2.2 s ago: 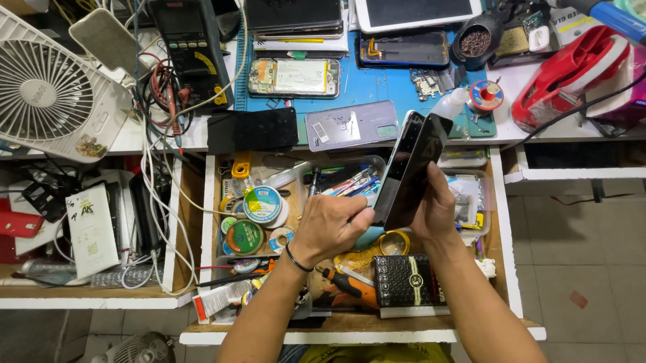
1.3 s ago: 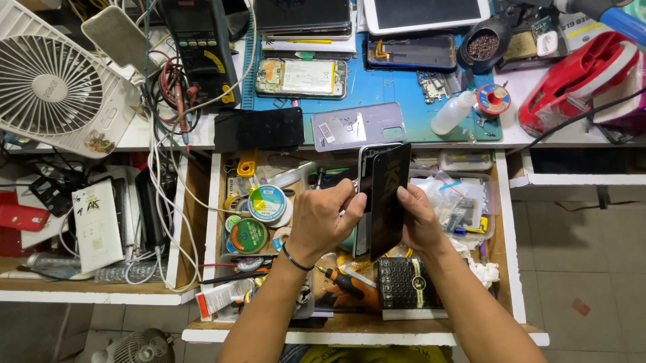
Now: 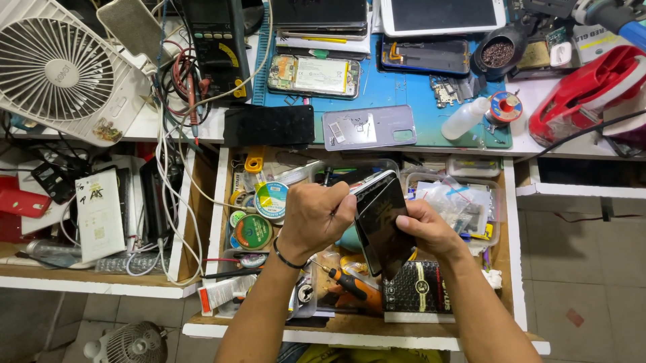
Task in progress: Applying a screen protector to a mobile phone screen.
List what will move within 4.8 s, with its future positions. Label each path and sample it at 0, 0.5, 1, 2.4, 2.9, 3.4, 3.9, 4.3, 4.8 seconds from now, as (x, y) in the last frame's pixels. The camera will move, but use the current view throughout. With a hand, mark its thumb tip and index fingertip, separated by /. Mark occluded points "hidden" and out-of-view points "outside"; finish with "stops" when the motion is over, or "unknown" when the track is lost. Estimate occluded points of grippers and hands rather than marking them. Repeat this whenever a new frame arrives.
smartphone with loose black screen panel: (382, 223) (382, 227) (384, 248) (389, 217) (389, 192) (380, 194) (367, 198) (329, 209) (344, 216)
left hand: (356, 195)/(334, 214) (345, 192)/(329, 214) (355, 210)/(337, 217) (325, 171)/(328, 183) (392, 203)/(390, 197) (390, 200)/(388, 203) (358, 209)/(362, 199) (311, 216)/(329, 218) (333, 230)/(335, 233)
right hand: (397, 220)/(383, 229) (396, 224)/(389, 236) (393, 247)/(389, 261) (396, 207)/(388, 221) (398, 181)/(387, 188) (385, 194)/(375, 200) (406, 233)/(376, 178) (427, 218)/(443, 166) (444, 192)/(421, 188)

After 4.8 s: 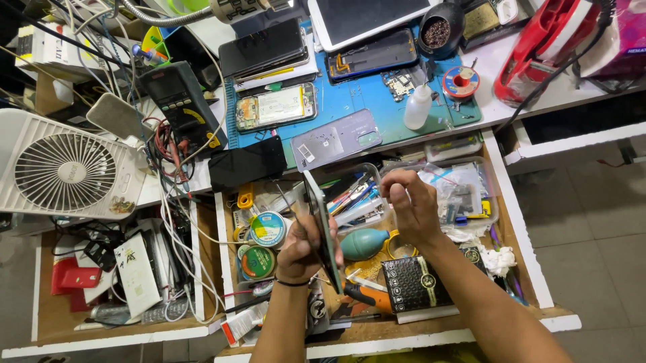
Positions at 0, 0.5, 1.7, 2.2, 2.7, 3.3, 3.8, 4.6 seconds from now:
smartphone with loose black screen panel: (317, 230) (349, 229) (368, 241) (365, 244) (355, 226) (351, 226) (359, 230) (326, 212)
left hand: (307, 247)/(314, 247) (347, 251)/(348, 242) (361, 258)/(355, 257) (360, 259)/(352, 261) (348, 246)/(349, 243) (348, 244)/(348, 240) (353, 248)/(353, 242) (325, 227)/(331, 220)
right hand: (399, 186)/(382, 186) (383, 205)/(394, 218) (379, 192)/(377, 196) (371, 193)/(371, 206) (396, 161)/(375, 164) (376, 190)/(394, 200) (367, 190)/(381, 197) (370, 189)/(383, 201)

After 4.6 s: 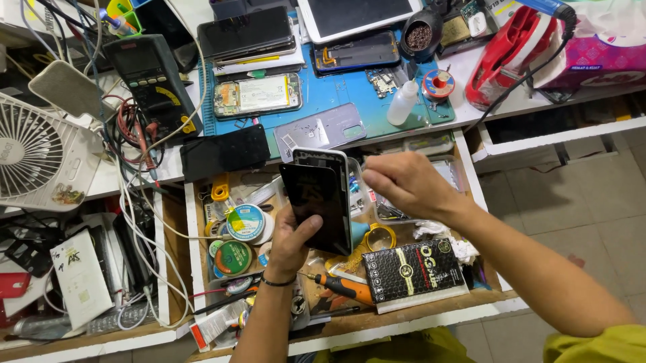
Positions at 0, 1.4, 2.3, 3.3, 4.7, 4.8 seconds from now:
smartphone with loose black screen panel: (319, 201) (328, 204) (313, 194) (292, 184) (315, 186) (312, 184)
left hand: (318, 216)/(324, 209) (330, 219)/(333, 216) (313, 205)/(316, 194) (294, 193)/(296, 190) (320, 194)/(323, 193) (315, 192)/(318, 191)
right hand: (367, 177)/(375, 191) (356, 162)/(372, 180) (341, 200)/(355, 217) (342, 225)/(334, 225) (334, 184)/(331, 193) (330, 182)/(328, 190)

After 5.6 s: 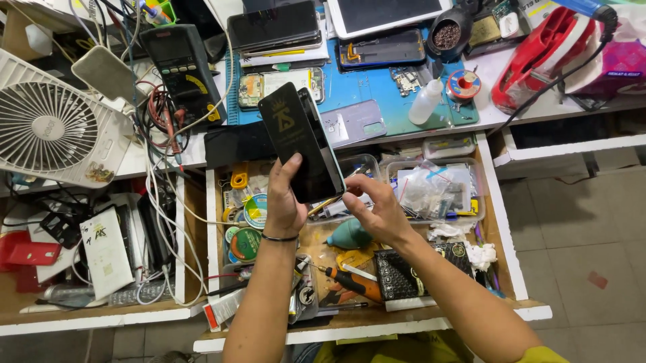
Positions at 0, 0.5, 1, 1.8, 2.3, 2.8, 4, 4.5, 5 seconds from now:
smartphone with loose black screen panel: (303, 144) (307, 154) (306, 151) (308, 151) (313, 152) (336, 161) (358, 174) (370, 182) (377, 187)
left hand: (296, 153)/(304, 150) (298, 164)/(302, 164) (298, 162)/(302, 162) (309, 162)/(311, 162) (315, 164)/(317, 165) (336, 174)/(339, 172) (359, 184)/(356, 189) (371, 193)/(373, 191) (377, 200)/(378, 196)
right hand: (344, 195)/(337, 189) (338, 215)/(336, 208) (343, 212)/(343, 211) (354, 200)/(363, 216) (362, 192)/(366, 211) (363, 189)/(373, 207) (390, 170)/(387, 187) (394, 166)/(384, 184) (404, 158)/(405, 181)

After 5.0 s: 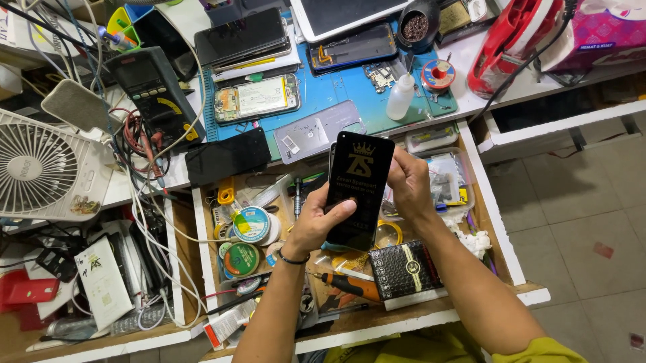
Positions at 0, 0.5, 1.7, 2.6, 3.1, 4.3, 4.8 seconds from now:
smartphone with loose black screen panel: (357, 191) (357, 191) (310, 168) (343, 179) (368, 166) (376, 162) (366, 172)
left hand: (359, 203)/(359, 200) (357, 202)/(357, 199) (309, 176)/(312, 175) (346, 190)/(343, 189) (364, 169)/(360, 165) (346, 215)/(341, 241) (341, 192)/(326, 211)
right hand: (382, 158)/(387, 180) (379, 158)/(378, 180) (354, 179)/(344, 199) (359, 173)/(342, 165) (385, 156)/(365, 150) (395, 150)/(377, 141) (386, 155)/(370, 154)

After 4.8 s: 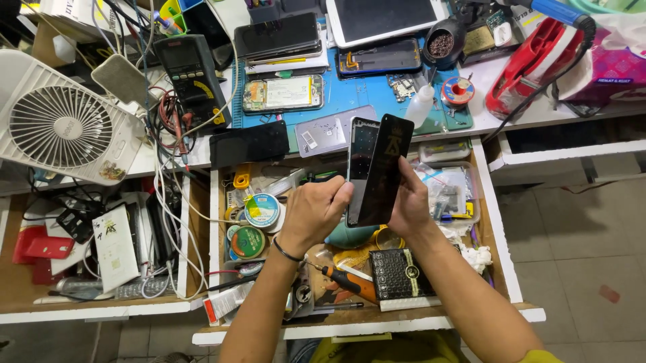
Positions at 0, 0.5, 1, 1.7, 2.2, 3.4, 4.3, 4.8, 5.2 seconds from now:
smartphone with loose black screen panel: (376, 170) (378, 170) (391, 163) (397, 160) (402, 159) (351, 188) (265, 157) (301, 169) (297, 169)
left hand: (351, 186)/(334, 203) (354, 177)/(338, 197) (340, 194)/(339, 216) (369, 211)/(365, 233) (366, 212)/(363, 229) (352, 183)/(353, 185) (250, 153)/(261, 142) (290, 168)/(301, 161) (287, 170)/(296, 160)
right hand: (397, 157)/(382, 153) (399, 155)/(385, 153) (415, 152)/(395, 143) (421, 156)/(404, 145) (424, 153)/(408, 142) (379, 171)/(368, 138) (342, 195)/(326, 197) (341, 201)/(348, 220) (336, 198)/(347, 223)

